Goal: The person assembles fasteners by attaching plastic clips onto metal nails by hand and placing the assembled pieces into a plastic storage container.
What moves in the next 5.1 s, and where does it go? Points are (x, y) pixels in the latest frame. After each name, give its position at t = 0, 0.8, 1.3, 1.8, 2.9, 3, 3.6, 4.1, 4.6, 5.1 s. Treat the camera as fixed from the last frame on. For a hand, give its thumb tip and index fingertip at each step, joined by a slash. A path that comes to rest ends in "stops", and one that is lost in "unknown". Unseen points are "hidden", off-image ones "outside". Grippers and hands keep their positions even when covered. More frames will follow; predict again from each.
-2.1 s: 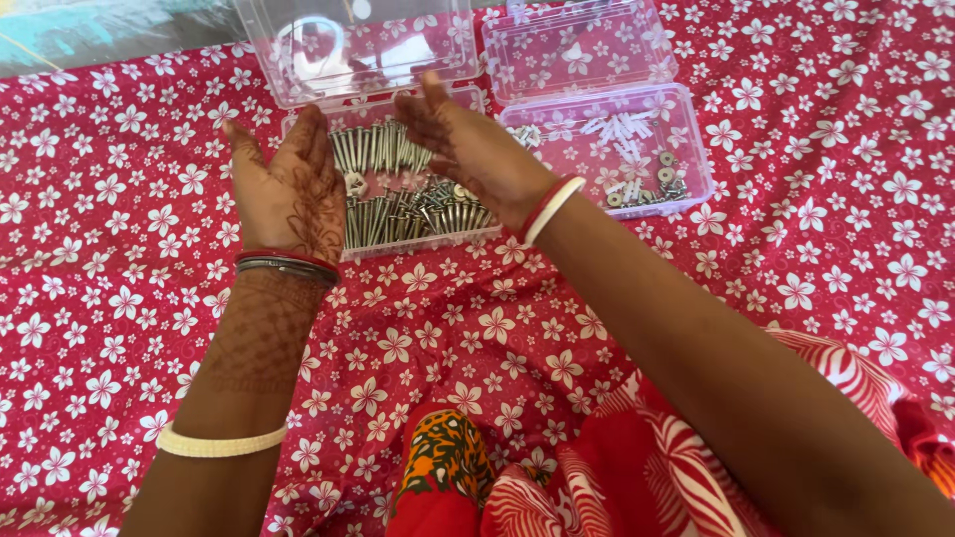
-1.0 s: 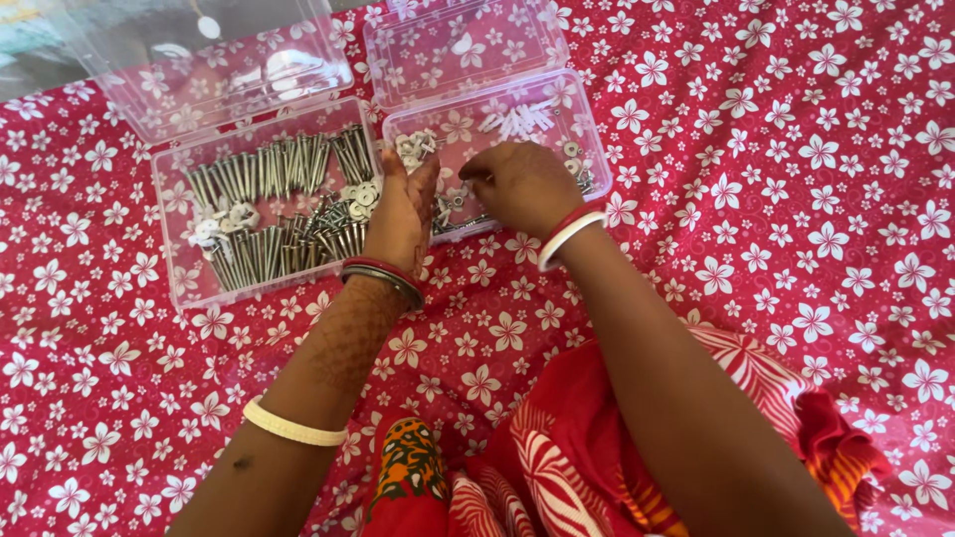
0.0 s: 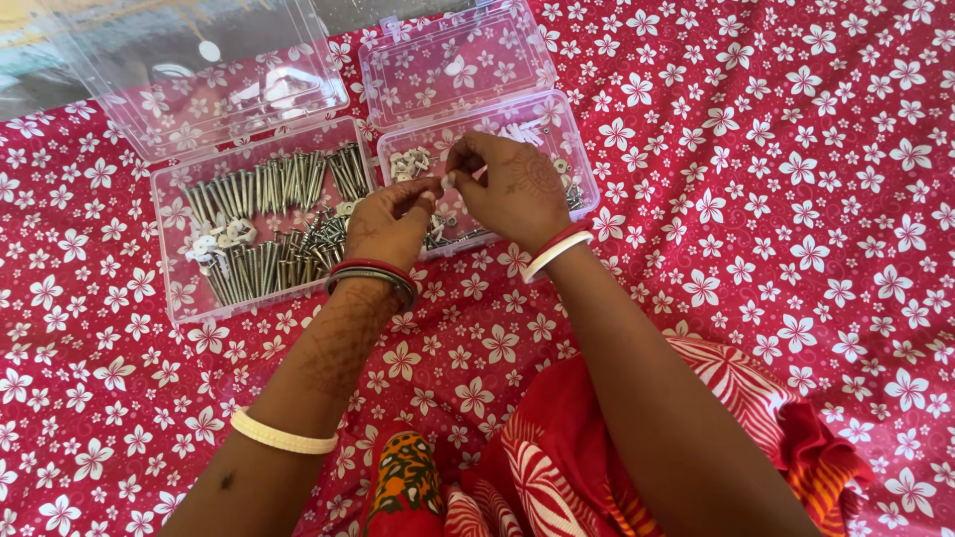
small white plastic nail clip: (443, 182) (427, 174) (366, 181) (235, 216) (192, 241) (193, 242) hidden hidden hidden hidden
left hand: (432, 197)/(440, 187) (421, 180)/(419, 173) (354, 183)/(350, 171) (219, 220)/(212, 208) (172, 250)/(165, 247) (173, 248)/(168, 246) (95, 221)/(172, 198) (286, 155)/(344, 137) (358, 176)/(402, 176) (367, 184)/(400, 181)
right hand: (453, 179)/(456, 167) (439, 173)/(441, 157) (376, 177)/(378, 164) (242, 210)/(240, 197) (229, 254)/(208, 234) (232, 255)/(210, 235) (198, 188)/(218, 215) (438, 120)/(414, 130) (430, 185)/(419, 176) (419, 215)/(411, 194)

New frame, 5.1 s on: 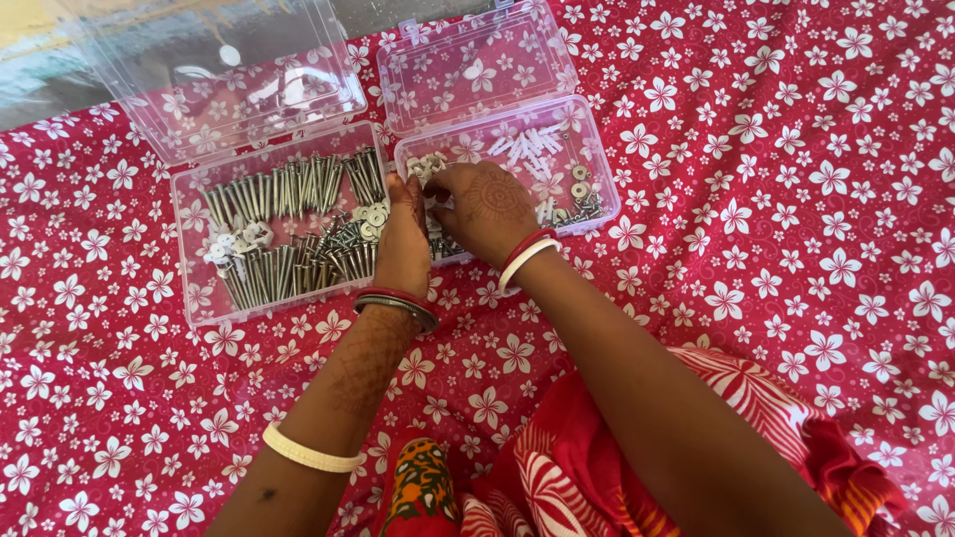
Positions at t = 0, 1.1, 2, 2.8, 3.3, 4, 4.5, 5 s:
small white plastic nail clip: hidden hidden (439, 153) (315, 201) (223, 240) hidden hidden hidden
left hand: (386, 182)/(417, 179) (410, 179)/(434, 185) (433, 157)/(429, 149) (304, 203)/(297, 189) (212, 241)/(200, 235) (207, 221)/(209, 230) (146, 202)/(220, 161) (275, 165)/(342, 137)
right hand: (438, 213)/(429, 193) (450, 194)/(444, 188) (450, 151)/(447, 145) (322, 199)/(323, 187) (248, 241)/(219, 226) (255, 243)/(239, 220) (310, 117)/(299, 123) (466, 100)/(423, 110)

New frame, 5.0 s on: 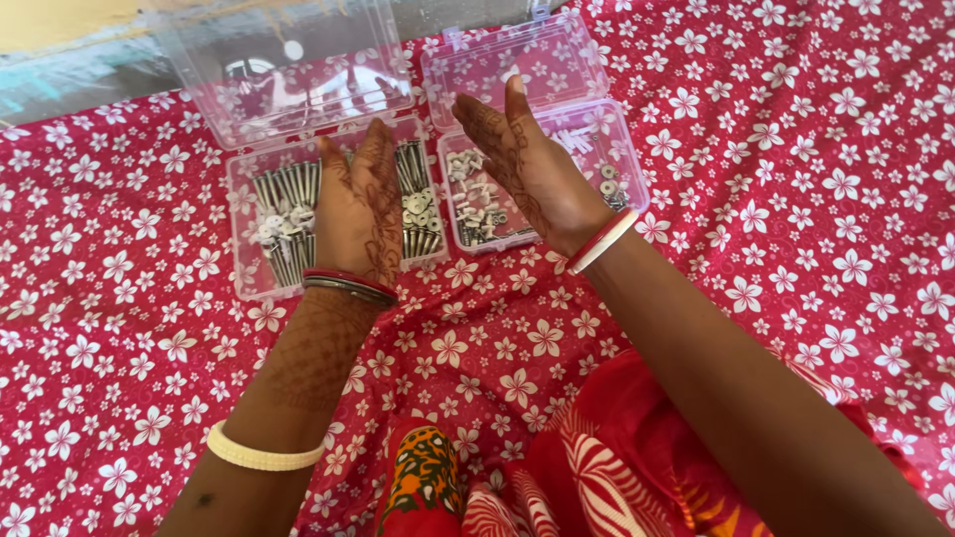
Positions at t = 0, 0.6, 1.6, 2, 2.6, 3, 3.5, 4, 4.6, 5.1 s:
small white plastic nail clip: hidden hidden hidden (483, 158) (456, 142) (419, 140) (288, 193) (252, 216) hidden hidden
left hand: (320, 144)/(382, 122) (415, 162)/(454, 169) (434, 163)/(454, 175) (467, 173)/(470, 169) (451, 145)/(450, 135) (411, 146)/(407, 134) (279, 197)/(271, 189) (241, 218)/(235, 215) (137, 202)/(205, 181) (294, 145)/(352, 125)
right hand: (521, 84)/(467, 97) (491, 154)/(478, 142) (503, 193)/(503, 178) (488, 165)/(493, 150) (465, 146)/(463, 129) (434, 134)/(433, 123) (299, 189)/(297, 181) (281, 236)/(258, 205) (275, 157)/(293, 174) (452, 88)/(410, 104)

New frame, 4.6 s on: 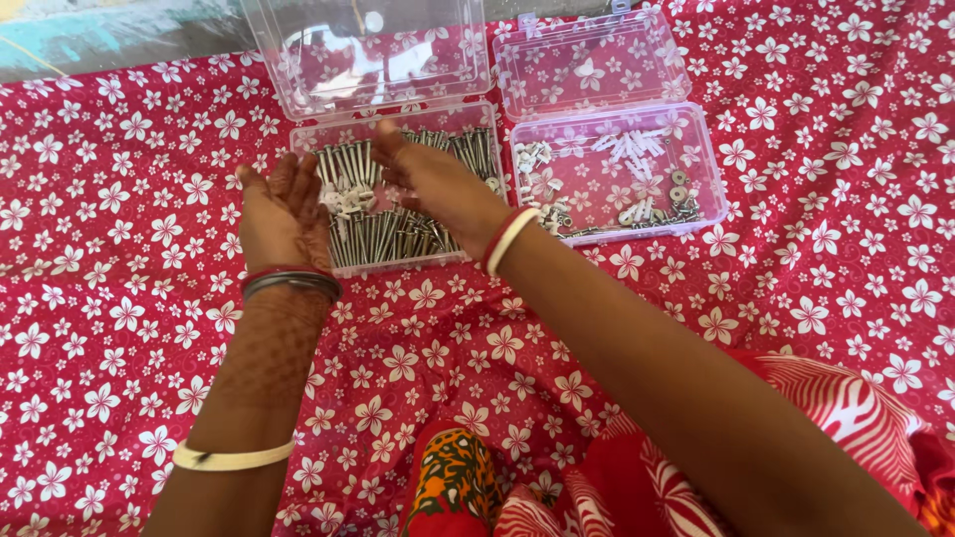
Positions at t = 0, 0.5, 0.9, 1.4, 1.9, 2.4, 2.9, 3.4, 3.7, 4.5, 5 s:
small white plastic nail clip: hidden hidden hidden hidden (579, 177) (568, 170) (554, 160) (458, 179) (384, 197) hidden hidden
left hand: (239, 170)/(294, 156) (398, 128)/(444, 114) (503, 142)/(540, 142) (518, 163)/(539, 173) (539, 175)/(551, 176) (557, 182)/(552, 170) (544, 170)/(542, 157) (447, 182)/(442, 172) (376, 193)/(370, 191) (264, 162)/(327, 141) (426, 127)/(479, 113)
right hand: (383, 137)/(383, 157) (583, 84)/(515, 98) (662, 107)/(593, 120) (576, 197)/(573, 183) (583, 183)/(580, 167) (587, 176)/(578, 157) (570, 163)/(569, 151) (460, 177)/(461, 163) (396, 191)/(379, 188) (440, 107)/(408, 127) (622, 100)/(550, 103)

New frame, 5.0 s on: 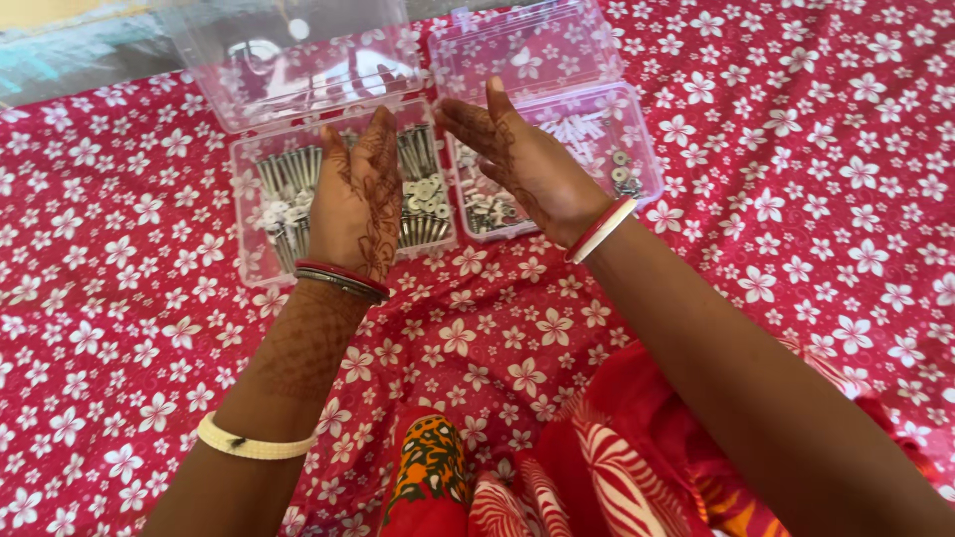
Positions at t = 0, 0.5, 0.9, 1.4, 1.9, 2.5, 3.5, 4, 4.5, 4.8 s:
small white plastic nail clip: hidden hidden hidden (483, 167) (450, 157) (289, 210) hidden hidden hidden hidden
left hand: (322, 132)/(386, 112) (425, 150)/(468, 158) (430, 150)/(470, 164) (476, 180)/(474, 169) (441, 157)/(432, 145) (282, 205)/(277, 204) (208, 166)/(252, 142) (366, 148)/(424, 136) (424, 158)/(467, 160) (456, 155)/(474, 171)
right hand: (499, 87)/(449, 96) (505, 166)/(495, 158) (494, 178)/(487, 172) (498, 170)/(496, 159) (456, 156)/(457, 141) (326, 219)/(290, 203) (373, 90)/(346, 103) (519, 93)/(472, 109) (495, 186)/(489, 170) (494, 196)/(493, 186)

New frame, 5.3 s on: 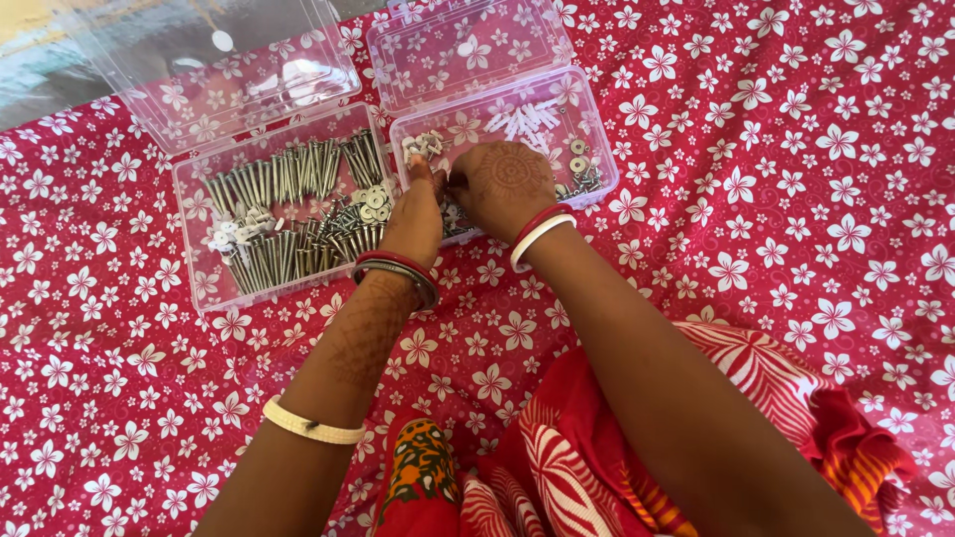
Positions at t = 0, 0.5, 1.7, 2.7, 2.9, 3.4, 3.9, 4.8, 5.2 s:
small white plastic nail clip: hidden (446, 171) (275, 215) hidden hidden hidden hidden hidden hidden
left hand: (418, 153)/(442, 175) (435, 173)/(446, 190) (266, 219)/(261, 209) (119, 203)/(200, 157) (155, 179)/(235, 131) (324, 149)/(389, 133) (382, 165)/(417, 160) (398, 166)/(430, 164) (425, 177)/(426, 167)
right hand: (451, 186)/(459, 180) (461, 174)/(460, 171) (285, 212)/(280, 200) (275, 111)/(260, 134) (336, 70)/(308, 87) (492, 90)/(451, 99) (451, 188)/(434, 190) (450, 198)/(451, 189) (442, 160)/(445, 151)

